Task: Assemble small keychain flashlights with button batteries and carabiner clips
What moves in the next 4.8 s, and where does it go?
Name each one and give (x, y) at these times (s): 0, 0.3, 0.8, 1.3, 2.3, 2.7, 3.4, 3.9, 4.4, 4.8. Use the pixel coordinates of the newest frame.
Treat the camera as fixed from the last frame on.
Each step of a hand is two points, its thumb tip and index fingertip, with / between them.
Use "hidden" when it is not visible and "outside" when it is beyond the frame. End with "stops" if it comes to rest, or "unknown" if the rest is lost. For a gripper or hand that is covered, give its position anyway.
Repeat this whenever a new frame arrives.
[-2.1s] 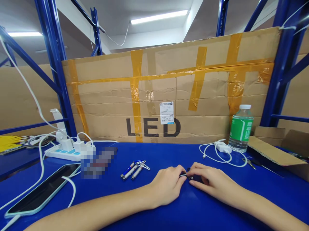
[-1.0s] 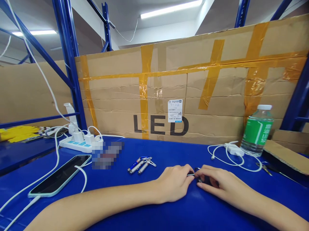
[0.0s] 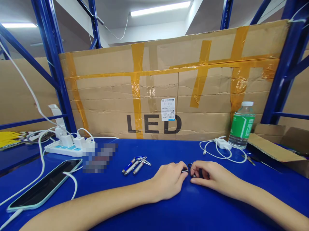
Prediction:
right hand: (191, 179)/(193, 178) (191, 177)/(193, 177) (192, 175)/(188, 175) (193, 174)/(184, 171) (194, 175)/(185, 173) (191, 177)/(188, 179) (190, 179)/(189, 180) (190, 178)/(188, 178) (192, 177)/(188, 177) (196, 173)/(189, 170)

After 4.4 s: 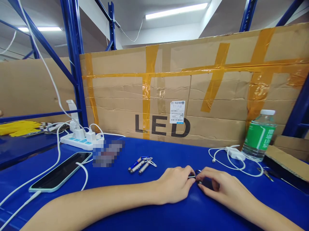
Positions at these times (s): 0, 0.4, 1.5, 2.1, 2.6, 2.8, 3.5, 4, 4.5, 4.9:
black flashlight body: (192, 176) (191, 175) (192, 174) (194, 172) (195, 176) (198, 180) (200, 187) (198, 182) (195, 176) (194, 172)
silver button battery: hidden hidden (202, 173) (200, 172) (203, 177) (206, 182) (207, 188) (203, 184) hidden hidden
left hand: (194, 179)/(195, 177) (193, 179)/(194, 177) (194, 177)/(195, 176) (194, 174)/(196, 177) (197, 180)/(197, 180) (198, 183)/(200, 184) (202, 190)/(201, 191) (199, 185)/(205, 183) (195, 178)/(200, 181) (194, 174)/(198, 175)
right hand: (200, 184)/(196, 183) (205, 181)/(197, 176) (198, 174)/(200, 172) (202, 169)/(198, 171) (204, 176)/(203, 178) (205, 182)/(207, 183) (207, 187)/(214, 204) (200, 185)/(208, 202) (197, 179)/(201, 193) (207, 170)/(204, 171)

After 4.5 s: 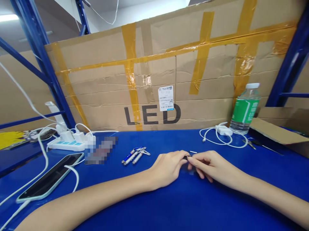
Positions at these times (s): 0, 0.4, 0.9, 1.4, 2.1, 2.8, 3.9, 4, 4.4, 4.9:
black flashlight body: (185, 158) (184, 154) (182, 153) (182, 155) (181, 156) (181, 155) (182, 156) (182, 155) (184, 156) (186, 158)
left hand: (185, 160)/(190, 162) (184, 156)/(188, 156) (183, 155)/(186, 155) (184, 157)/(186, 157) (184, 158)/(186, 156) (183, 157)/(185, 156) (185, 157)/(186, 156) (185, 158)/(187, 156) (186, 159)/(188, 159) (187, 163)/(189, 161)
right hand: (186, 160)/(191, 172) (196, 150)/(193, 152) (194, 158)/(188, 160) (190, 167)/(191, 167) (189, 164)/(188, 162) (190, 159)/(188, 161) (193, 155)/(187, 155) (193, 155)/(188, 155) (191, 153)/(190, 155) (192, 156)/(193, 159)

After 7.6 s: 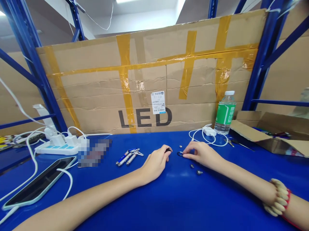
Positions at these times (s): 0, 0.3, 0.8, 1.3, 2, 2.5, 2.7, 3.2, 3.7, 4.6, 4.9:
black flashlight body: (168, 150) (168, 150) (167, 151) (169, 155) (169, 158) (169, 158) (171, 159) (172, 159) (171, 156) (172, 159) (169, 156)
silver button battery: hidden hidden hidden hidden (179, 157) (172, 156) (174, 156) (175, 156) (175, 154) hidden hidden
left hand: (169, 151)/(172, 153) (170, 151)/(172, 153) (171, 152)/(171, 152) (165, 154)/(171, 159) (175, 157)/(172, 160) (177, 160)/(173, 161) (178, 162)/(174, 162) (179, 163)/(176, 162) (176, 159)/(173, 159) (170, 161)/(174, 161) (166, 158)/(170, 159)
right hand: (183, 155)/(183, 155) (183, 147)/(183, 151) (181, 165)/(183, 165) (182, 160)/(184, 158) (179, 160)/(179, 159) (174, 156)/(175, 157) (173, 156)/(174, 158) (173, 157)/(175, 159) (177, 156)/(177, 155) (178, 160)/(176, 160) (177, 169)/(181, 165)

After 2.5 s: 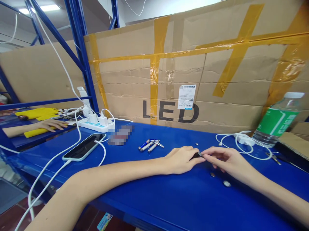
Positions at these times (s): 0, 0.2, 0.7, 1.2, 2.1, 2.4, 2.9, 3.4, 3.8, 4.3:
silver button battery: (213, 175) (213, 175) (213, 175) (213, 175) (213, 175) (213, 175) (213, 175) (209, 166) (206, 160) (205, 161)
left hand: (206, 160)/(199, 160) (207, 162)/(200, 161) (207, 163)/(202, 161) (205, 158)/(199, 157) (195, 158)/(201, 160) (191, 154)/(195, 157) (195, 155)/(195, 156) (194, 155)/(195, 156) (195, 156)/(195, 156) (196, 157)/(196, 158)
right hand: (204, 155)/(201, 156) (203, 155)/(201, 157) (203, 156)/(202, 158) (209, 156)/(207, 155) (209, 160)/(205, 159) (206, 169)/(210, 166) (203, 166)/(206, 168) (208, 174)/(203, 166) (207, 163)/(204, 161) (207, 162)/(206, 162)

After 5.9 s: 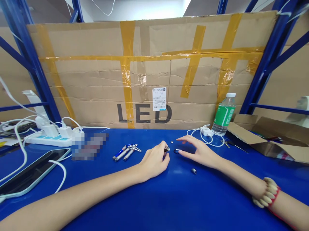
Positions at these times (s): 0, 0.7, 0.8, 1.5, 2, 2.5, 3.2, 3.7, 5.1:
black flashlight body: (166, 151) (166, 151) (166, 151) (167, 151) (167, 152) (169, 154) (166, 155) (167, 151) (173, 153)
silver button battery: (172, 142) (178, 145) (178, 145) (184, 147) (179, 145) (173, 150) hidden hidden hidden
silver flashlight end cap: (194, 171) (194, 171) (194, 171) (194, 171) (194, 171) (194, 171) (193, 169) (193, 168) (178, 150)
left hand: (167, 154)/(168, 152) (167, 155)/(168, 152) (168, 155)/(168, 152) (168, 154)/(169, 153) (169, 155)/(169, 154) (170, 158)/(171, 157) (171, 156)/(169, 157) (171, 154)/(170, 153) (175, 156)/(175, 159)
right hand: (180, 152)/(176, 142) (178, 148)/(173, 142) (180, 146)/(176, 142) (182, 149)/(181, 146) (179, 146)/(178, 145) (176, 150)/(175, 151) (179, 156)/(170, 151) (193, 177)/(189, 170) (177, 150)/(174, 147)

